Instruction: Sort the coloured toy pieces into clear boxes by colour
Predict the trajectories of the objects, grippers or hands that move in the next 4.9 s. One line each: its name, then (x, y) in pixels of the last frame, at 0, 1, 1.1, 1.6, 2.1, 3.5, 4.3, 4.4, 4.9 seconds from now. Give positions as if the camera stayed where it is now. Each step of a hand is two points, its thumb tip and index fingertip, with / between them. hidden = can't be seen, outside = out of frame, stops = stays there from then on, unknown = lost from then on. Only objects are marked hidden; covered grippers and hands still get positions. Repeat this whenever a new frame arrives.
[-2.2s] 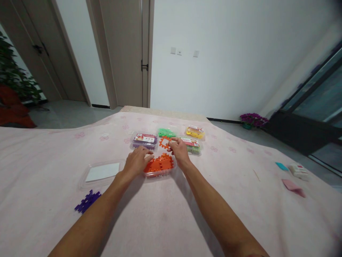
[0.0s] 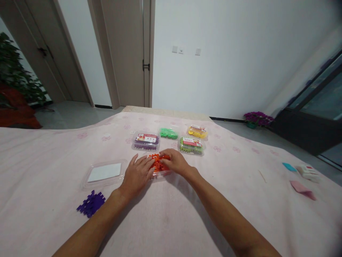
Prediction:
clear lid with label: (105, 173) (105, 173) (105, 173) (105, 173) (105, 173) hidden (157, 166) (160, 167) (160, 162)
solid orange toothed piece: hidden (168, 150) (168, 151) (167, 158) hidden (168, 158) hidden hidden hidden
right hand: (163, 161)/(159, 159) (173, 148)/(172, 147) (172, 148)/(171, 148) (169, 154)/(167, 154) (166, 164)/(165, 163) (178, 158)/(175, 159) (174, 150)/(173, 138) (172, 149)/(170, 140) (171, 151)/(168, 150)

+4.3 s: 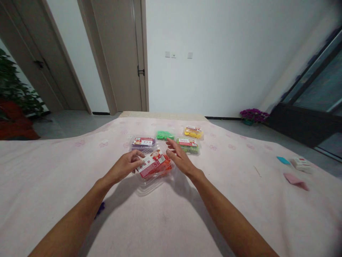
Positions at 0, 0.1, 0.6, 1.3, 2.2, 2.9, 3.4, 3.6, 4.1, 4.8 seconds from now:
clear box of orange pieces: (158, 168) (158, 168) (157, 171) (156, 170) (158, 170) (147, 181) (118, 167) (108, 163) stops
clear lid with label: (152, 168) (156, 168) (156, 164) (156, 164) (158, 164) (146, 176) (116, 161) (107, 156) stops
white frame toy pieces: (104, 143) (104, 143) (104, 143) (104, 143) (104, 143) (104, 143) (104, 143) (105, 142) (107, 139) (130, 136)
left hand: (145, 161)/(144, 159) (149, 160)/(149, 157) (143, 156)/(144, 155) (145, 156)/(147, 154) (147, 161)/(142, 152) (139, 197)/(150, 164) unknown
right hand: (167, 151)/(166, 140) (166, 150)/(165, 142) (167, 152)/(164, 152) (168, 152)/(165, 156) (168, 151)/(164, 161) (167, 156)/(160, 165) (163, 165)/(161, 170) stops

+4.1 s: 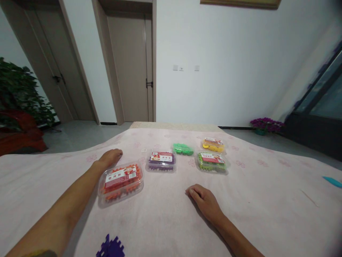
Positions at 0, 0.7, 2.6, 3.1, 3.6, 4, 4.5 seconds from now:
clear box of orange pieces: (121, 186) (121, 186) (121, 186) (145, 192) (172, 199) (243, 172) hidden
clear lid with label: (121, 178) (121, 178) (121, 178) (145, 184) (171, 190) (242, 165) hidden
white frame toy pieces: (120, 154) (144, 150) hidden hidden (38, 239) hidden hidden
left hand: (121, 158)/(122, 157) (148, 151)/(147, 150) unknown
right hand: (190, 189)/(188, 196) (190, 190)/(187, 195) (224, 174)/(220, 171) (236, 171)/(232, 172) (192, 187)/(184, 177) (263, 168)/(251, 161) unknown

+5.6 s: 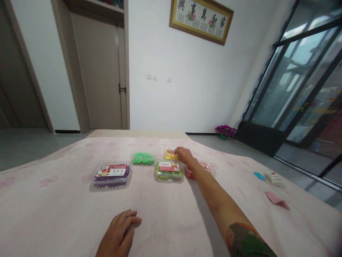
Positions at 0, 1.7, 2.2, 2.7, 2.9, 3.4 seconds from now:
clear box for purple pieces: (112, 177) (134, 177) (136, 175) stops
clear lid with label: (112, 171) (135, 170) (136, 169) stops
bunch of purple toy pieces: (112, 178) (134, 178) (136, 177) stops
clear box of lime green pieces: (169, 171) (169, 171) (169, 171) (169, 171) (176, 173) (172, 169)
left hand: (131, 227)/(139, 223) (122, 172)/(118, 166) (124, 171)/(117, 166) (124, 170)/(116, 167) (123, 171)/(114, 168) unknown

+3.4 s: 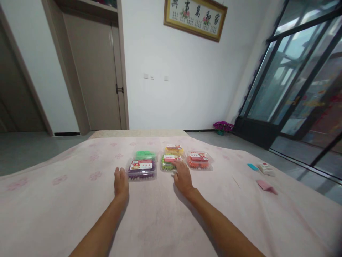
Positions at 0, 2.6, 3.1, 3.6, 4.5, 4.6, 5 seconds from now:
clear box for purple pieces: (142, 170) hidden (117, 190) (89, 217) (88, 219) (89, 219) (84, 231)
clear lid with label: (142, 165) hidden (118, 182) (89, 207) (90, 209) (90, 209) (87, 220)
bunch of purple toy pieces: (142, 171) hidden (117, 192) (86, 221) (84, 226) (84, 226) (79, 236)

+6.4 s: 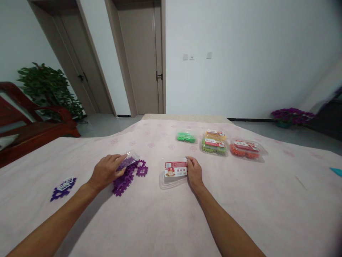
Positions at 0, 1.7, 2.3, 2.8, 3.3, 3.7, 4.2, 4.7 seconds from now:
clear box for purple pieces: (126, 161) (160, 157) (153, 148) (148, 141) stops
clear lid with label: (175, 172) (162, 150) (154, 142) (148, 137) stops
bunch of purple toy pieces: (127, 177) (122, 170) stops
clear box of bright green pieces: (186, 137) (186, 137) (186, 137) (186, 137) (171, 155) (152, 164) (136, 171) (142, 169)
left hand: (124, 167)/(126, 156) (152, 150)/(152, 151) unknown
right hand: (188, 160)/(186, 158) (165, 164)/(161, 161) (190, 149)/(187, 142) (190, 138)/(188, 137) (178, 157)/(176, 157) (159, 170)/(157, 170) (144, 175)/(144, 175) (158, 157)/(159, 154)

